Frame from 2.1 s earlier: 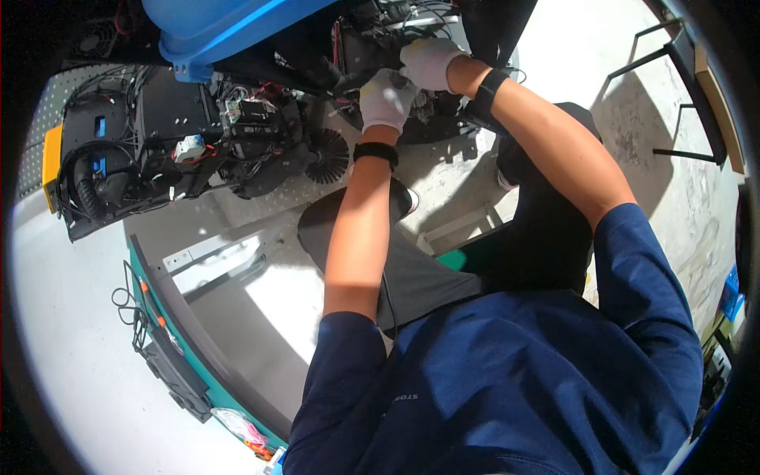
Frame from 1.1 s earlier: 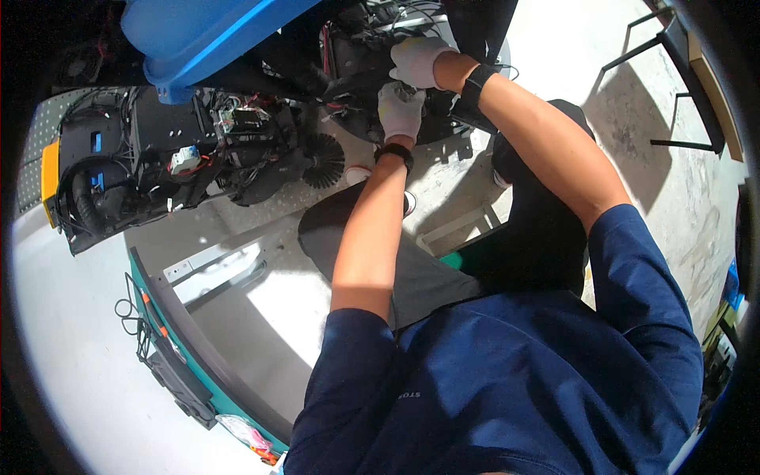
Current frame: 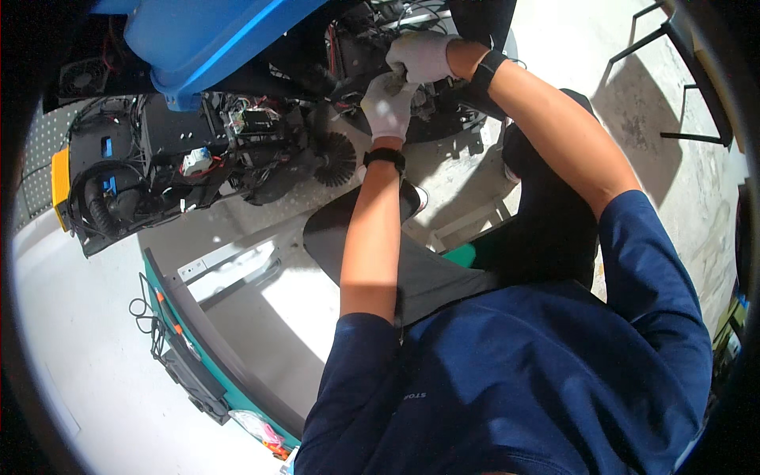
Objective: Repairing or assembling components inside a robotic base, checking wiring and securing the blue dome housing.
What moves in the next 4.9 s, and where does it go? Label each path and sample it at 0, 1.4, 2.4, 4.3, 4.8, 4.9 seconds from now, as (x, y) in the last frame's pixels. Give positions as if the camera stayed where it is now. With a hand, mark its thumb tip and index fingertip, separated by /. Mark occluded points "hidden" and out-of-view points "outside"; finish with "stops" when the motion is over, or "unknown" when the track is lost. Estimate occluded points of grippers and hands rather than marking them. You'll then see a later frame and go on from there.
left hand: (413, 81)/(397, 77) (417, 85)/(401, 81) (411, 86)/(395, 83) (404, 81)/(395, 80) (394, 84)/(387, 85) (407, 87)/(399, 89)

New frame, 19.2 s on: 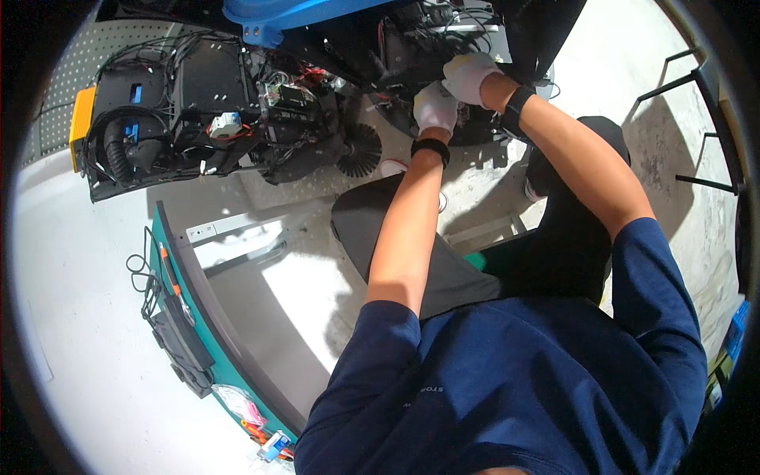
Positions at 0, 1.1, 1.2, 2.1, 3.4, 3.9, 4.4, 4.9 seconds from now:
left hand: (454, 86)/(448, 91) (459, 88)/(446, 92) (457, 89)/(444, 94) (454, 87)/(447, 90) (282, 422)/(278, 421) (279, 423)/(281, 426) (282, 269)/(279, 246) (485, 97)/(488, 102)
right hand: (452, 83)/(456, 78) (442, 69)/(457, 63) (445, 81)/(457, 72) (443, 80)/(455, 76) (436, 51)/(442, 39) (432, 49)/(442, 40) (428, 56)/(427, 42) (477, 20)/(471, 12)

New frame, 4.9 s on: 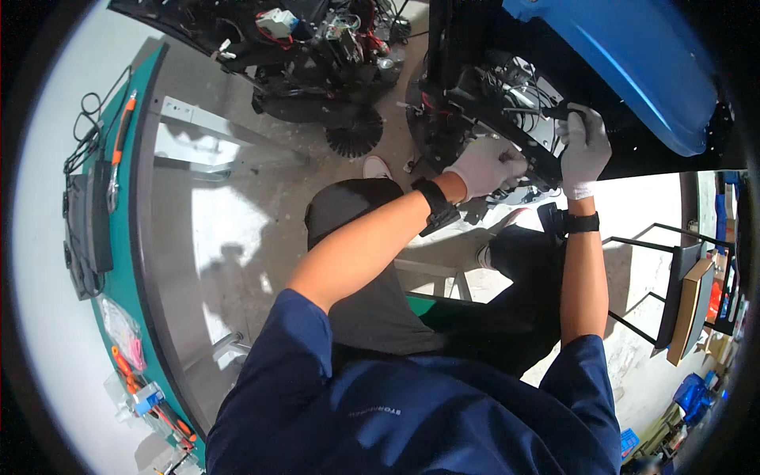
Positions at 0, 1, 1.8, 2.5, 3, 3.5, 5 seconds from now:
black-handled screwdriver: (546, 112) (564, 110) (560, 111) (514, 95) (539, 107) (541, 120) (522, 124)
left hand: (530, 168)/(526, 171) (490, 88)/(505, 105) (499, 96)/(505, 106) (454, 65)/(462, 75) (486, 98)/(495, 101) (503, 137)/(494, 135) (484, 138)/(477, 138)
right hand: (569, 112)/(568, 102) (606, 115)/(588, 103) (604, 112)/(593, 106) (540, 108)/(538, 101) (569, 108)/(560, 102) (566, 108)/(559, 108) (537, 112)/(540, 111)

